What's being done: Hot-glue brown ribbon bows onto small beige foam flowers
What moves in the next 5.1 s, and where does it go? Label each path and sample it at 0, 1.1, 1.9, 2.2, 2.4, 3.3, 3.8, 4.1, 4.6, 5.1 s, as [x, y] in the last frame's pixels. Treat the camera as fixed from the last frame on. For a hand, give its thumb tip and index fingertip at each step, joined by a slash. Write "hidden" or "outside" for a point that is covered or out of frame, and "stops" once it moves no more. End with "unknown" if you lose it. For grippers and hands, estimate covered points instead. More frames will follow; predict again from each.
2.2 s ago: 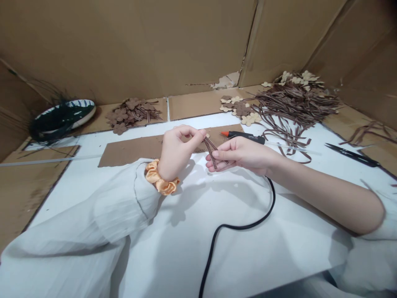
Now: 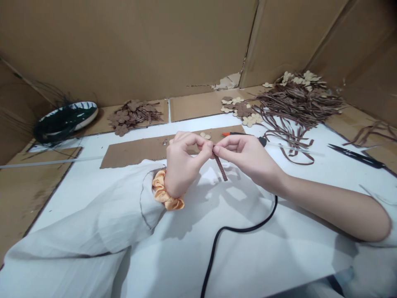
folded brown ribbon: [219, 164] [220, 147] [225, 141] [220, 143] [222, 144] [232, 144] stops
beige foam flower: [205, 137] [205, 137] [202, 136] [203, 136] [208, 136] [215, 141] stops
left hand: [209, 144]/[208, 154] [192, 131]/[197, 130] [197, 138]/[201, 136] [200, 137]/[203, 140] [207, 138]/[210, 139] [213, 144]/[216, 144] stops
right hand: [210, 154]/[214, 155] [222, 147]/[219, 153] [230, 141]/[220, 148] [222, 145]/[219, 149] [221, 147]/[219, 152] [223, 144]/[221, 148] stops

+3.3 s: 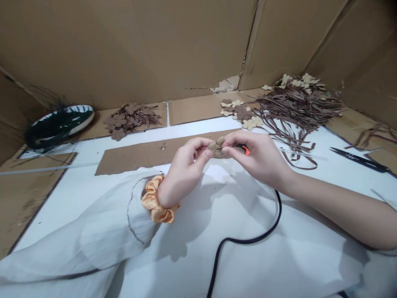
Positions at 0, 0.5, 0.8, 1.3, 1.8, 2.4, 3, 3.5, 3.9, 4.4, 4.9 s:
folded brown ribbon: [234, 150] [235, 150] [235, 150] [235, 150] [236, 150] [236, 150] [239, 153] [238, 156] [237, 158] [237, 178] [239, 156]
left hand: [214, 150]/[217, 150] [214, 151]/[219, 150] [214, 151]/[219, 149] [213, 152]/[219, 148] [213, 153]/[219, 148] [214, 153]/[220, 150] [221, 155]/[220, 152] [218, 155]/[218, 157] [216, 155]/[216, 158] [216, 156]/[216, 159] [218, 152]/[220, 159]
right hand: [225, 149]/[223, 154] [225, 149]/[224, 155] [227, 149]/[224, 154] [227, 150]/[225, 154] [226, 151]/[226, 155] [226, 151]/[227, 155] [225, 153]/[230, 156] [225, 156]/[229, 158] [223, 158]/[229, 160] [220, 157]/[232, 148] [221, 154]/[233, 146]

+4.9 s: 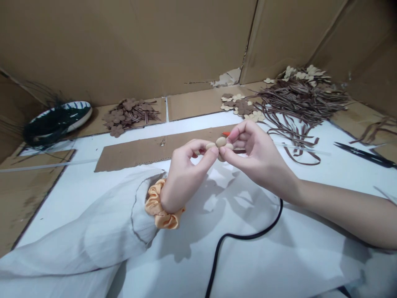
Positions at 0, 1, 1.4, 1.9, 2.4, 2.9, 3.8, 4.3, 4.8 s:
folded brown ribbon: [239, 151] hidden hidden hidden hidden [245, 174] [248, 175] stops
left hand: [217, 148]/[220, 155] [217, 145]/[217, 156] [217, 145]/[217, 158] [216, 145]/[215, 157] [216, 146]/[215, 159] [217, 147]/[214, 161] stops
right hand: [221, 149]/[233, 141] [216, 156]/[226, 140] [217, 152]/[224, 140] [217, 155]/[224, 140] [217, 153]/[223, 141] [220, 161]/[225, 143] [218, 157]/[224, 141] [219, 160]/[225, 143] [218, 164]/[224, 143]

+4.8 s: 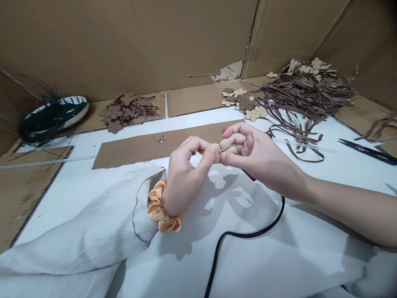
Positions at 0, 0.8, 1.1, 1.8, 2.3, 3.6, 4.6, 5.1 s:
folded brown ribbon: [248, 175] [248, 173] [248, 174] [244, 172] [242, 172] [230, 146] [209, 135] [232, 165]
beige foam flower: [223, 151] [222, 153] [223, 152] [222, 153] [223, 154] [217, 142] [193, 125] [218, 143]
left hand: [217, 147]/[215, 160] [217, 146]/[215, 161] [217, 146]/[215, 161] [217, 147]/[214, 162] [216, 148]/[214, 162] [212, 142]/[213, 153] [195, 121]/[196, 135] [220, 139]/[218, 155]
right hand: [219, 162]/[225, 139] [220, 157]/[226, 140] [222, 161]/[227, 141] [222, 158]/[228, 137] [221, 156]/[228, 137] [220, 153]/[226, 132] [233, 134]/[229, 127] [218, 154]/[221, 153]

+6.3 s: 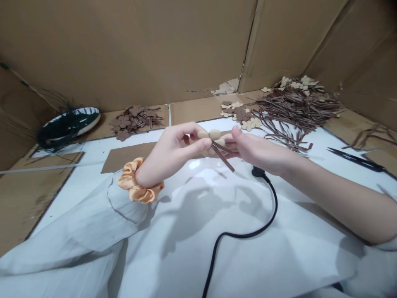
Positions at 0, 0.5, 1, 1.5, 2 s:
folded brown ribbon: [222, 155] [233, 168] [228, 171] [214, 164] [210, 157]
beige foam flower: [214, 142] [215, 148] [212, 147] [202, 144] [199, 141]
left hand: [214, 141]/[208, 149] [210, 139]/[216, 135] [214, 147]/[208, 159] [205, 144]/[193, 157] [198, 141]/[193, 151]

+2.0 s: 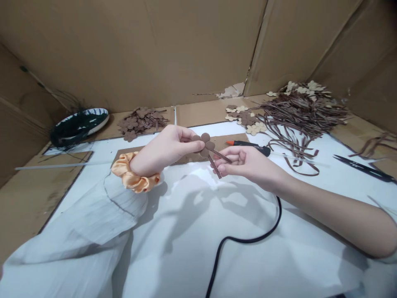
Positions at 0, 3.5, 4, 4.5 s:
black and orange hot glue gun: [248, 146] [253, 145] [260, 139] [262, 142]
right hand: [216, 168]/[213, 163] [260, 157]/[264, 158] [263, 153]/[264, 154] [260, 151]/[266, 165]

